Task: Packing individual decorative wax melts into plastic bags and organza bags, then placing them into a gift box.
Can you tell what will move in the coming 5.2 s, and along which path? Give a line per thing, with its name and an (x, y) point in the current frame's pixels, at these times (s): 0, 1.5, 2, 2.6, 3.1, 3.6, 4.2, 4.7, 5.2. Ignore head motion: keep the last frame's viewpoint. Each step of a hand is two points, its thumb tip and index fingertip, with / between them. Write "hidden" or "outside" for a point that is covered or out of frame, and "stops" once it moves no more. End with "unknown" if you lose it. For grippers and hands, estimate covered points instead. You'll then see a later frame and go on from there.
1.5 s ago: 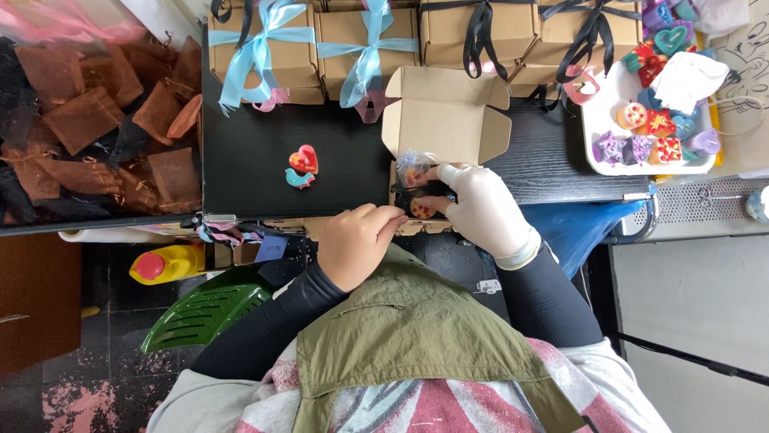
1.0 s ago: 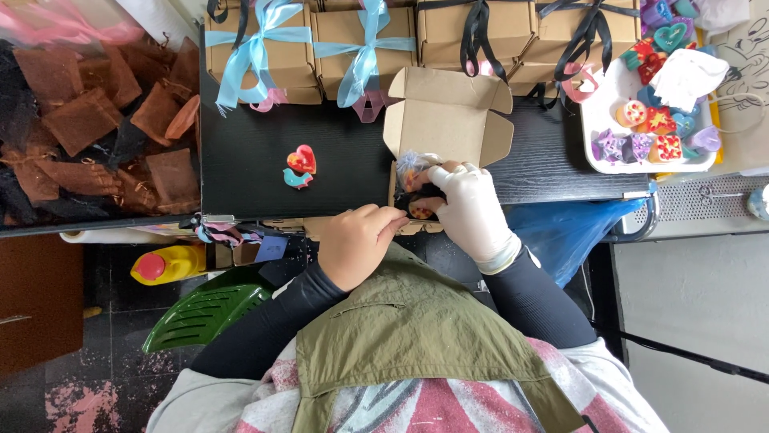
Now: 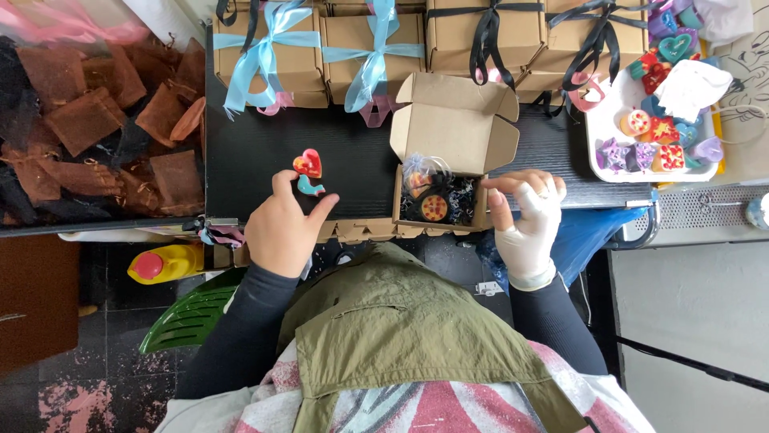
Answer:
teal and red bird-shaped wax melt: (309, 185) (446, 199) (393, 259) (422, 250) (468, 264) (446, 278) (429, 276) (460, 271) (435, 230)
sheer grey organza bag: hidden (357, 242) (370, 213) (395, 249) (403, 272) (379, 271) (403, 237) (403, 248) (401, 238)
left hand: (334, 198)/(291, 178) (362, 178)/(347, 165) (327, 172)/(321, 168) (383, 245)/(380, 207) (383, 240)/(376, 237) (390, 233)/(385, 227) (407, 312)/(404, 199) (397, 267)/(400, 228) (402, 251)/(399, 218)
right hand: (484, 191)/(487, 186) (442, 217)/(441, 184) (392, 278)/(384, 248) (428, 269)/(414, 242) (491, 267)/(458, 268) (463, 278)/(435, 282) (437, 288)/(417, 271) (476, 295)/(457, 260) (436, 251)/(441, 229)

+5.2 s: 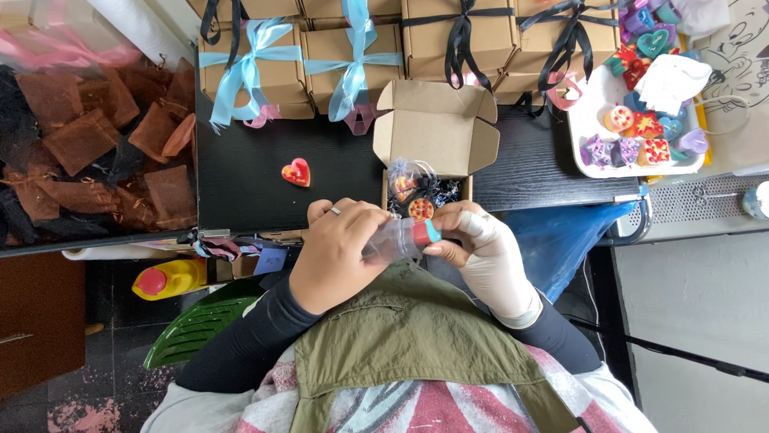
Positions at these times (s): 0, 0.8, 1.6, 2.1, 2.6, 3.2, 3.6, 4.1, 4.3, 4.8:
teal and red bird-shaped wax melt: (424, 233) (394, 252) (393, 257) (393, 252) (390, 250) (384, 246) (380, 232) (382, 243) (394, 239) (395, 254)
sheer grey organza bag: (392, 242) (394, 250) (395, 248) (401, 240) (406, 244) (402, 238) (406, 229) (406, 243) stops
sheer black organza bag: hidden hidden hidden hidden hidden (363, 282) (386, 266) (364, 284) hidden hidden
left hand: (393, 255)/(387, 223) (412, 279)/(411, 241) (411, 283)/(410, 246) (404, 271)/(406, 244) (389, 261)/(402, 248) (376, 229)/(402, 225) (384, 239)/(402, 217) (361, 218)/(396, 245) (385, 237)/(408, 235) (390, 232)/(419, 235)
right hand: (426, 254)/(431, 231) (413, 273)/(417, 246) (414, 254)/(419, 248) (431, 223)/(438, 223) (404, 276)/(408, 243) (409, 261)/(405, 236) (411, 276)/(401, 226) (439, 265)/(415, 239) (408, 253)/(400, 223) (412, 245)/(401, 223)

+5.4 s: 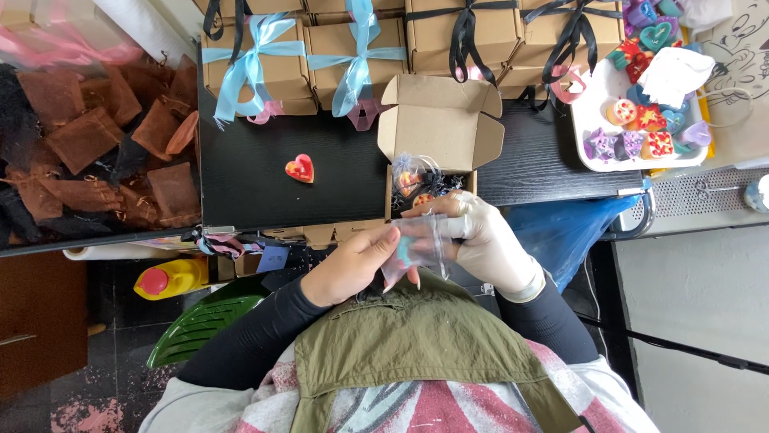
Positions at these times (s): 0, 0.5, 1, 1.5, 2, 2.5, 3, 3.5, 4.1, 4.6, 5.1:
teal and red bird-shaped wax melt: (401, 250) (406, 237) (411, 260) (406, 269) (384, 264) (379, 262) (402, 251) (490, 198) (451, 210) (447, 200) (435, 186)
sheer grey organza bag: (413, 247) (412, 230) (410, 248) (409, 252) (389, 247) (384, 255) (411, 239) (497, 190) (458, 199) (453, 192) (441, 184)
left hand: (392, 229)/(422, 244) (391, 231)/(417, 219) (382, 252)/(414, 231) (388, 225)/(407, 221) (363, 204)/(388, 215) (352, 194)/(377, 208) (372, 189)/(389, 197) (420, 236)/(408, 221) (446, 223)/(448, 191) (433, 204)/(434, 182) (417, 215)/(408, 206)
right hand: (418, 253)/(405, 227) (453, 226)/(427, 220) (433, 252)/(425, 234) (431, 244)/(445, 218) (426, 260)/(440, 223) (444, 268)/(445, 284) (404, 248)/(402, 208) (502, 182)/(497, 177) (456, 192)/(455, 178) (449, 209)/(453, 183) (441, 201)/(451, 169)

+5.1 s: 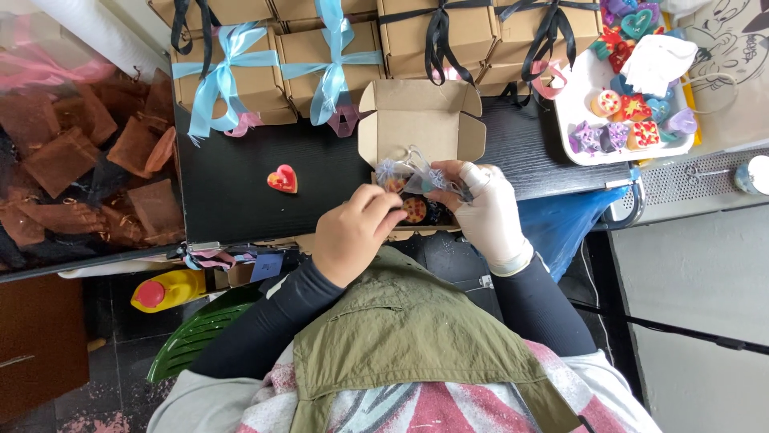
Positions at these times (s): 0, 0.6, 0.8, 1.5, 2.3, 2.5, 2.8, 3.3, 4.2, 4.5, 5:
red and yellow heart-shaped wax melt: (282, 179) (282, 179) (282, 179) (282, 179) (282, 179) (284, 175) (299, 188) (391, 252) (389, 253) (404, 260) (402, 267)
sheer black organza bag: hidden hidden hidden hidden hidden hidden hidden hidden (356, 234) (378, 235) (375, 238)
left hand: (404, 214)/(395, 205) (397, 236)/(396, 227) (400, 228)/(396, 211) (384, 215)/(369, 190) (315, 193)/(277, 155) (310, 186)/(285, 161) (332, 207)/(300, 168) (406, 282)/(406, 223) (333, 229)/(331, 178) (373, 238)/(361, 182) (361, 243)/(370, 204)
right hand: (428, 198)/(436, 165) (420, 198)/(421, 178) (415, 192)/(420, 175) (410, 198)/(438, 159) (416, 182)/(424, 166) (411, 183)/(426, 168) (414, 174)/(431, 164) (405, 262)/(379, 217) (395, 279)/(382, 233) (411, 285)/(392, 243) (406, 289)/(393, 243)

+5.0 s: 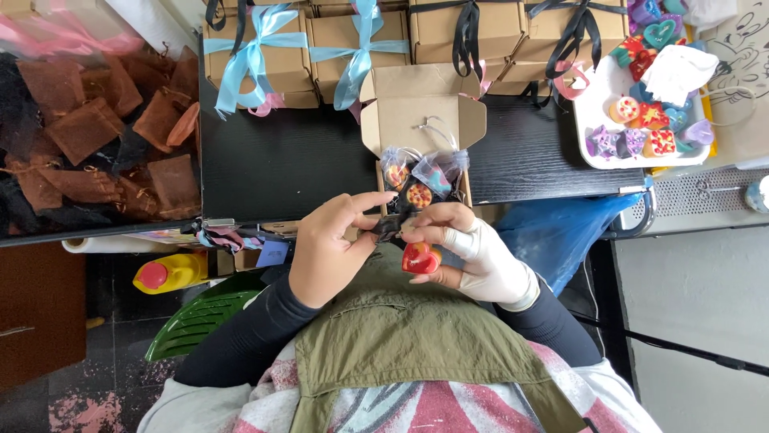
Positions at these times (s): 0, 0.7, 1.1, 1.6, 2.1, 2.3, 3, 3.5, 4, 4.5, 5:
red and yellow heart-shaped wax melt: (419, 259) (419, 265) (430, 279) (431, 274) (412, 241) (402, 238) (387, 241) (371, 246) (377, 245) (488, 182) (464, 193)
sheer black organza bag: (389, 230) (380, 244) (379, 256) (389, 254) (388, 238) (384, 237) (390, 233) (378, 238) (381, 239) (498, 180) (471, 187)
left hand: (374, 234)/(388, 195) (386, 252)/(381, 238) (394, 270)/(372, 242) (401, 289)/(419, 237) (391, 252)/(393, 213) (407, 258)/(393, 222) (406, 266)/(400, 236) (362, 195)/(379, 195) (346, 189)/(367, 191) (402, 203)/(396, 200) (432, 185)/(433, 190)
right hand: (416, 284)/(407, 236) (419, 292)/(407, 245) (436, 311)/(414, 264) (433, 298)/(414, 261) (405, 270)/(413, 221) (398, 266)/(418, 227) (408, 259)/(418, 244) (405, 256)/(414, 241) (412, 275)/(403, 210) (491, 183)/(500, 159) (466, 191)/(472, 174)

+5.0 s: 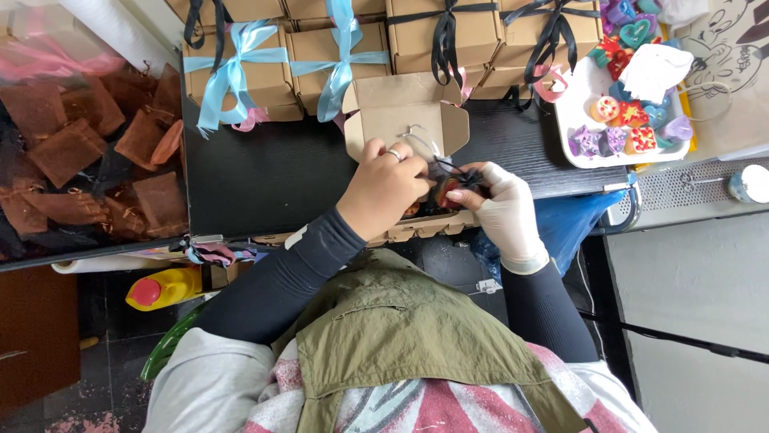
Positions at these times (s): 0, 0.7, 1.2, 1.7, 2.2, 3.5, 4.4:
red and yellow heart-shaped wax melt: (449, 194) (432, 206) stops
sheer black organza bag: (457, 188) (437, 198) stops
left hand: (418, 188)/(420, 192) (417, 186)/(411, 184) (415, 189)/(408, 186) (414, 195)/(413, 183) (362, 190)/(365, 181) (384, 227)/(375, 202) (383, 229)/(375, 207)
right hand: (453, 192)/(457, 175) (426, 207)/(444, 182) (431, 203)/(445, 191) (435, 196)/(445, 187) (439, 232)/(440, 231) (462, 219)/(474, 210) (417, 230)/(423, 214)

